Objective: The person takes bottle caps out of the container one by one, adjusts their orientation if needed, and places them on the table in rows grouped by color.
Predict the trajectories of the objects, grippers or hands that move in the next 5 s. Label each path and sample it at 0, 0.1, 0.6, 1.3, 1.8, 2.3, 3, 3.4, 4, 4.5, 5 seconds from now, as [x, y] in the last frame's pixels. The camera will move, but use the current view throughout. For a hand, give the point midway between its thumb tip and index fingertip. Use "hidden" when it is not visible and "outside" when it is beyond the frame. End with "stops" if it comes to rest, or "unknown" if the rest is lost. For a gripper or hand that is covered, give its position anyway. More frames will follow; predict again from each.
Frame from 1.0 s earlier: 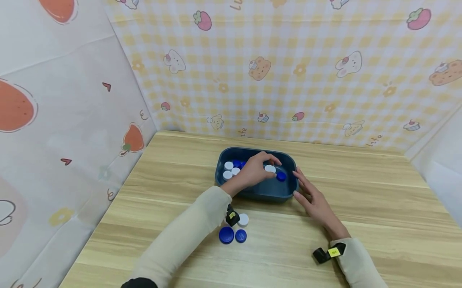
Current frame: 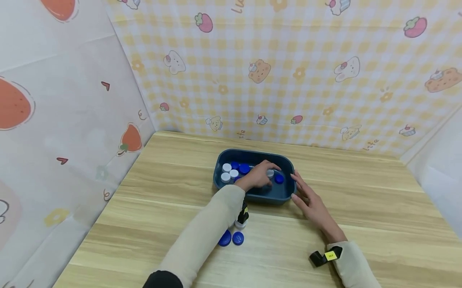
large white bottle cap: [270, 173] [270, 173] [268, 175] [267, 176] [267, 178] [264, 177] [260, 179] [259, 192] [256, 222] stops
left hand: [274, 178] [275, 178] [269, 177] [268, 178] [268, 179] [267, 179] [263, 181] [262, 197] [258, 227] stops

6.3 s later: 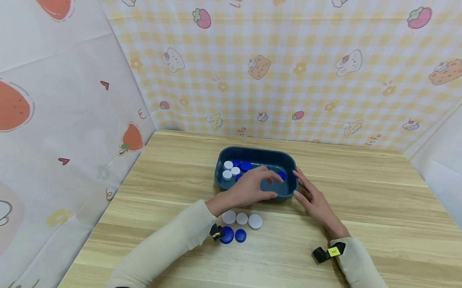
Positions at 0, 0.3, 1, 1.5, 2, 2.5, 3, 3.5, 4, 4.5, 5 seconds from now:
small blue bottle cap: [282, 175] [282, 175] [282, 175] [281, 176] [281, 181] [280, 183] [276, 178] [266, 171] [261, 205] [256, 230] [256, 242]
left hand: [278, 190] [281, 172] [282, 172] [281, 177] [282, 183] [281, 185] [278, 180] [270, 174] [263, 208] [259, 235] [258, 246]

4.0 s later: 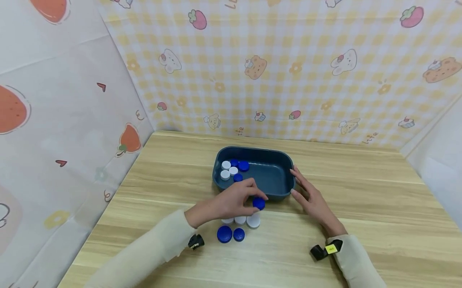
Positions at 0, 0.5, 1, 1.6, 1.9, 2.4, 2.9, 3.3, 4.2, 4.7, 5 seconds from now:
small blue bottle cap: [258, 204] [254, 229] [254, 241] [253, 246] [252, 246] stops
left hand: [261, 207] [257, 233] [257, 245] [254, 249] [253, 249] [245, 204] [212, 163] [216, 170] [215, 171] [219, 174] [219, 174]

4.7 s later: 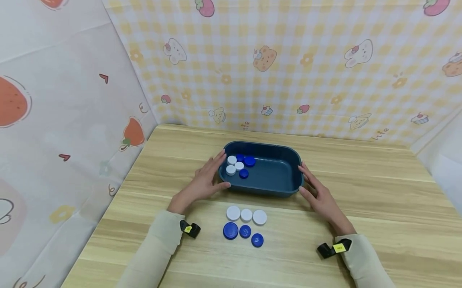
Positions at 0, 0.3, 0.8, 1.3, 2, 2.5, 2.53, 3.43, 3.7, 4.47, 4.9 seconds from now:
right hand: [299, 179] [299, 179] [298, 179] [299, 178] [256, 156] [246, 157] [246, 157] [244, 162] [244, 163] [245, 163] [247, 166]

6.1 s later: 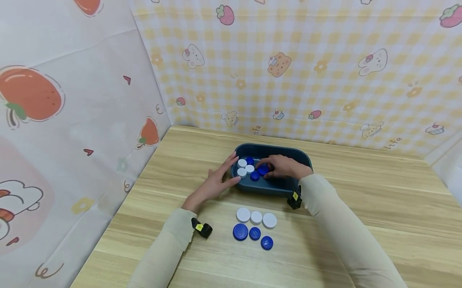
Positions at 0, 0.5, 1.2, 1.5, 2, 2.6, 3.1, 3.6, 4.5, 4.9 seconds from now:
large blue bottle cap: [263, 170] [264, 169] [271, 166] [283, 177] [290, 213] [288, 240] [285, 243] [282, 242] [279, 239] [279, 239]
right hand: [257, 172] [257, 172] [264, 170] [275, 181] [282, 217] [278, 245] [276, 247] [272, 246] [268, 242] [269, 241]

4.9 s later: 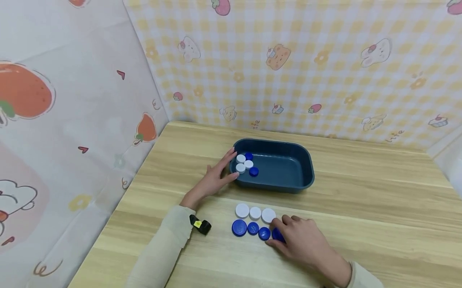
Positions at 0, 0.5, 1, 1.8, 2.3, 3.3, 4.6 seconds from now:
small blue bottle cap: [254, 171] [254, 171] [254, 171] [254, 171] [253, 172] [263, 170] [293, 223]
right hand: [268, 237] [271, 225] [261, 188] [250, 170] [248, 172] [258, 170] [289, 226]

